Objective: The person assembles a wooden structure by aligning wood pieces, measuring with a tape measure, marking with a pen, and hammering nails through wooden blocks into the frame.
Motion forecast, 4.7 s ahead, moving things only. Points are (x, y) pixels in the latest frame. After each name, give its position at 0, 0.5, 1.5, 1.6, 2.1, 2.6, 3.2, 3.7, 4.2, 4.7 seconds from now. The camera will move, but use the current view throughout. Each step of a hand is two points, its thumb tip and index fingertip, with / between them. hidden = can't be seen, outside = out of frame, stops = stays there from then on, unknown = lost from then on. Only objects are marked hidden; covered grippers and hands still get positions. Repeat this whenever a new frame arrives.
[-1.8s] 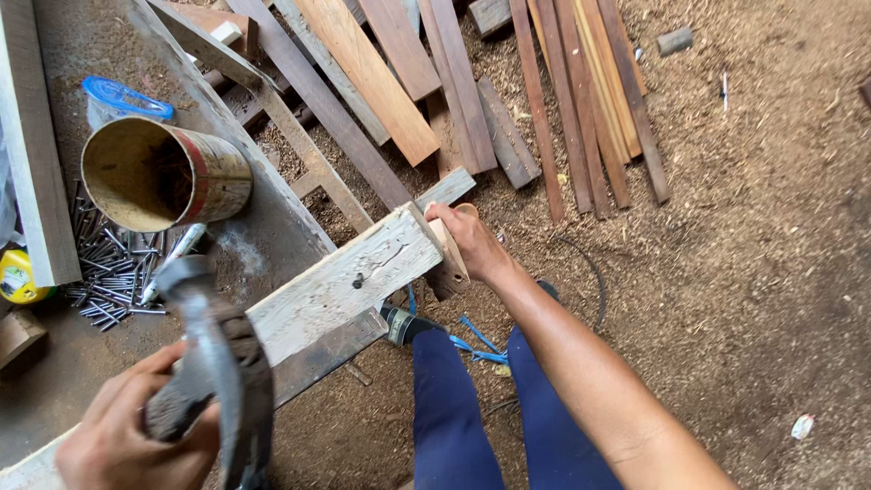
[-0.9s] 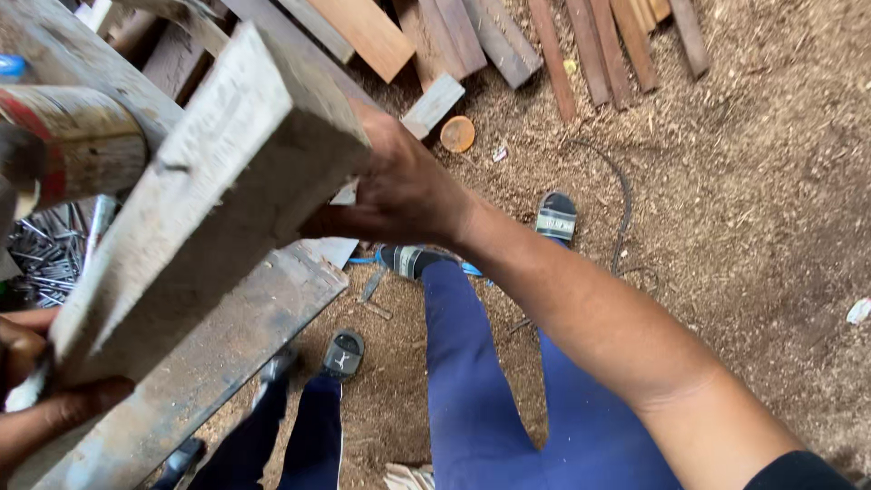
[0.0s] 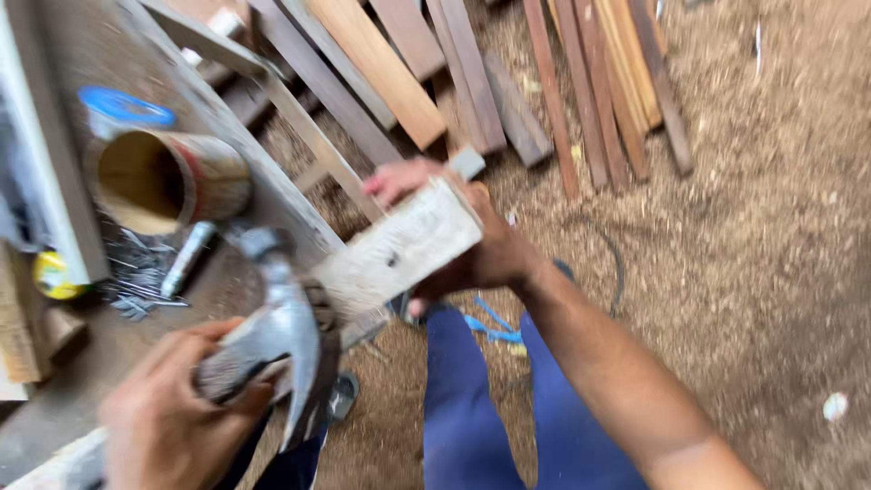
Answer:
claw hammer: (238, 361) (251, 362) (218, 407) (202, 412) (230, 409) (256, 383) (218, 388) (222, 381) (180, 358) (200, 319)
long pale wooden beam: (340, 289) (343, 292) (327, 301) (323, 300) (331, 304) (294, 332) (324, 306) (316, 308) (279, 301) (273, 311)
short tan wooden piece: hidden hidden hidden hidden hidden hidden hidden (432, 272) (463, 259) (465, 265)
left hand: (264, 386)/(233, 334) (279, 380)/(254, 327) (251, 410)/(224, 386) (243, 414)/(217, 392) (264, 409)/(231, 388) (284, 400)/(253, 349) (265, 417)/(227, 360) (256, 410)/(224, 362) (233, 401)/(188, 366) (233, 368)/(215, 313)
right hand: (409, 316)/(385, 202) (396, 298)/(386, 238) (396, 275)/(389, 242) (402, 272)/(393, 235) (401, 297)/(375, 231) (413, 274)/(404, 217) (394, 294)/(421, 220) (397, 284)/(434, 250) (394, 244)/(424, 211) (365, 264)/(388, 228)

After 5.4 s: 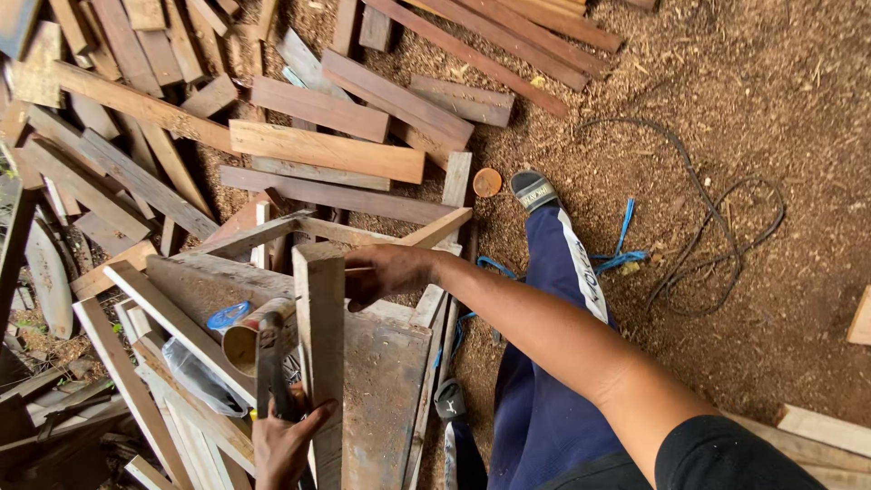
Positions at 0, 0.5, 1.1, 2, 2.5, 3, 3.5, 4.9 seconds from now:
claw hammer: (272, 388) (265, 406) (272, 407) (364, 334) (380, 323) (379, 383) (358, 347) (354, 155)
long pale wooden beam: (323, 361) (312, 362) (307, 363) outside outside outside outside (329, 481)
short tan wooden piece: (427, 234) (421, 229) (408, 227) hidden hidden hidden hidden (317, 304)
left hand: (329, 407)/(314, 395) (323, 411)/(301, 391) (320, 410)/(292, 408) (351, 396)/(329, 383) (361, 379)/(328, 372) (313, 429)/(341, 422) (336, 351)/(333, 367) (371, 343)/(338, 324)
right hand: (354, 306)/(326, 282) (343, 304)/(328, 281) (333, 298)/(319, 280) (348, 266)/(323, 266) (345, 259)/(323, 264) (352, 282)/(326, 285) (349, 272)/(316, 278) (339, 187)/(341, 173)

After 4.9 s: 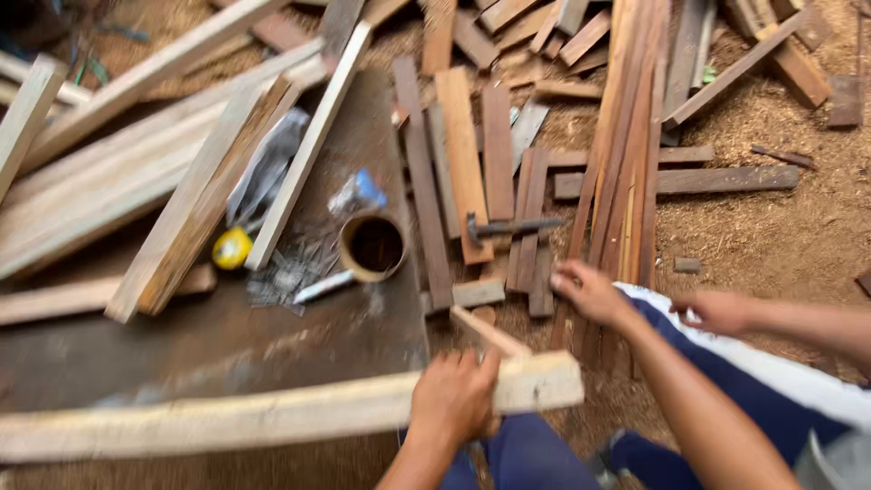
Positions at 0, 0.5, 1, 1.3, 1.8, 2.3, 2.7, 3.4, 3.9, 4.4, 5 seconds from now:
claw hammer: (514, 226) (514, 226) (559, 252) (603, 337) outside outside outside outside outside outside (570, 421)
long pale wooden beam: (286, 415) (361, 398) (418, 385) (445, 379) (371, 392) (333, 377) (325, 368) (277, 403) (322, 397) (311, 408) (371, 476)
short tan wooden piece: (490, 333) (512, 359) (517, 340) (523, 338) (530, 365) (497, 350) (505, 338) (490, 365) (513, 364) (517, 384) (493, 351)
left hand: (482, 412)/(484, 368) (485, 385)/(480, 332) (474, 343)/(466, 303) (476, 378)/(473, 331) (516, 378)/(487, 333) (476, 358)/(456, 318) (504, 342)/(467, 308) (502, 363)/(498, 308) (500, 356)/(510, 311) (431, 411)/(439, 318) (506, 411)/(530, 332)
right hand: (554, 282)/(554, 271) (544, 353)/(551, 331) (545, 261)/(542, 251) (568, 354)/(571, 346) outside/(707, 456) (641, 482)/(653, 457) (701, 489)/(702, 463) (689, 483)/(676, 454) (617, 449)/(611, 442) (624, 455)/(622, 445) (535, 380)/(526, 375)

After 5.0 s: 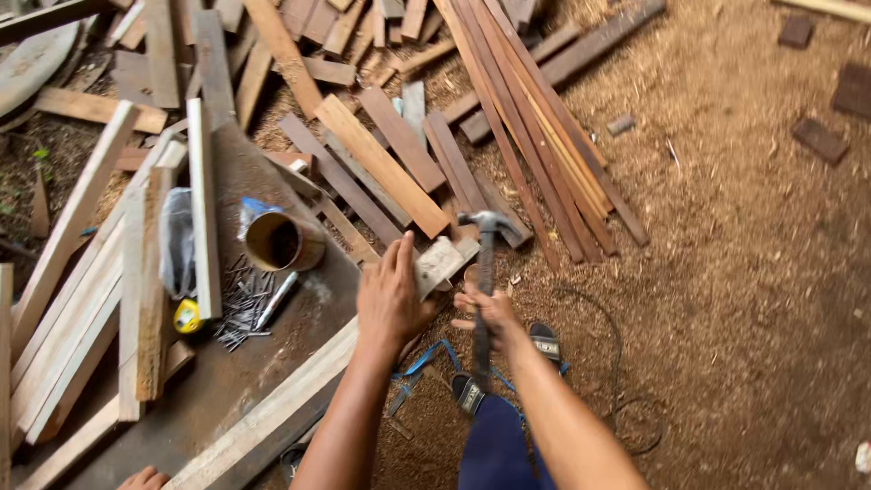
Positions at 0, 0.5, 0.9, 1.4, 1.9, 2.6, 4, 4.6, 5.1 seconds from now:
claw hammer: (485, 286) (440, 301) (444, 289) (448, 280) (481, 276) (483, 232) (407, 251) (399, 234) (405, 238)
long pale wooden beam: (299, 388) (333, 350) (333, 344) (342, 331) (291, 375) (217, 416) (291, 370) (285, 362) (263, 368)
left hand: (425, 306)/(396, 232) (444, 288)/(419, 243) (440, 290)/(418, 248) (441, 288)/(418, 249) (415, 301)/(386, 242) (389, 291)/(354, 288) (410, 288)/(373, 258) (402, 280)/(373, 263) (395, 283)/(367, 262)
right hand: (467, 282)/(467, 287) (438, 282)/(422, 290) (435, 278)/(424, 278) (434, 276)/(434, 280) (470, 267)/(475, 272) (478, 307)/(475, 281) (413, 294)/(406, 269) (403, 287)/(404, 254) (394, 278)/(401, 245)

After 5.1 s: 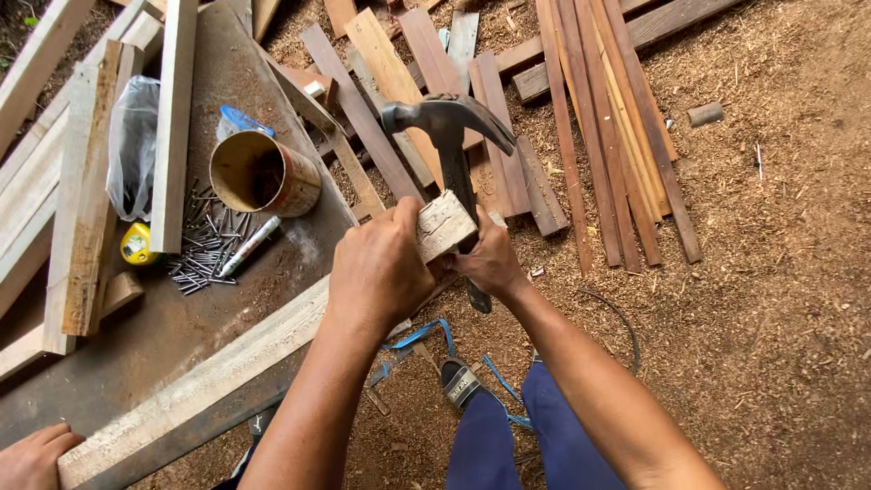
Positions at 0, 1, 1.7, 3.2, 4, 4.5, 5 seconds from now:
claw hammer: (459, 191) (473, 224) outside (612, 460) (357, 223) (208, 305) (115, 347)
long pale wooden beam: (252, 347) (147, 402) (157, 401) (104, 484) outside (94, 459) (81, 403)
short tan wooden piece: hidden hidden (371, 291) hidden hidden (403, 230) (424, 241)
left hand: (442, 253)/(412, 217) (378, 287)/(352, 240) (378, 277)/(344, 262) (408, 296)/(403, 214) (380, 349)/(331, 277) (342, 314)/(329, 299) (309, 299)/(285, 251)
right hand: (435, 239)/(451, 198) (481, 233)/(487, 226) (519, 353)/(532, 333) (602, 367)/(585, 387) (432, 243)/(423, 195) (256, 296)/(237, 291) (430, 261)/(435, 165)

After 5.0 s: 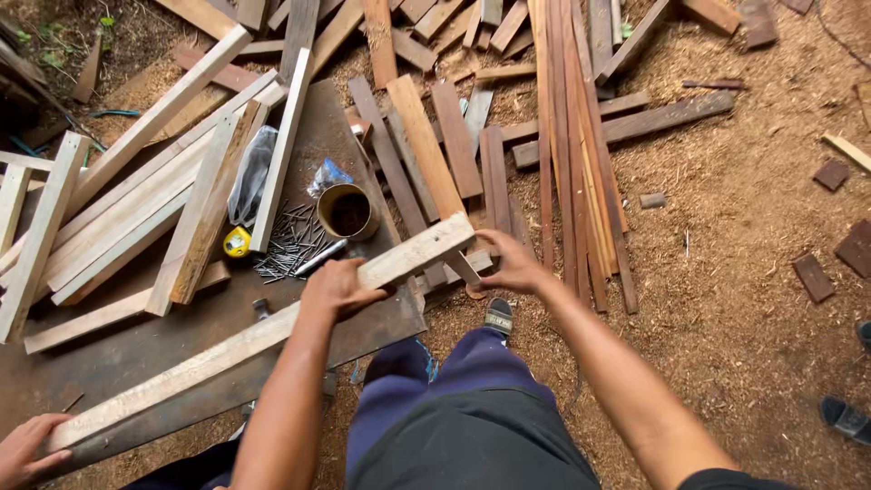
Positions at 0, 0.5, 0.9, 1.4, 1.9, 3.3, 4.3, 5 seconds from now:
long pale wooden beam: (259, 338) (264, 333) (245, 355) (241, 352) (239, 336) (243, 332) (266, 332) (256, 342)
left hand: (386, 295)/(367, 263) (387, 281)/(375, 249) (390, 278)/(375, 252) (386, 283)/(374, 255) (386, 282)/(370, 249) (409, 295)/(389, 264) (466, 287)/(437, 262) (474, 283)/(463, 257)
right hand: (466, 281)/(475, 224) (442, 238)/(442, 221) (443, 232)/(443, 220) (444, 246)/(442, 229) (442, 240)/(442, 232) (468, 265)/(468, 237) (460, 264)/(465, 260) (472, 262)/(464, 268)

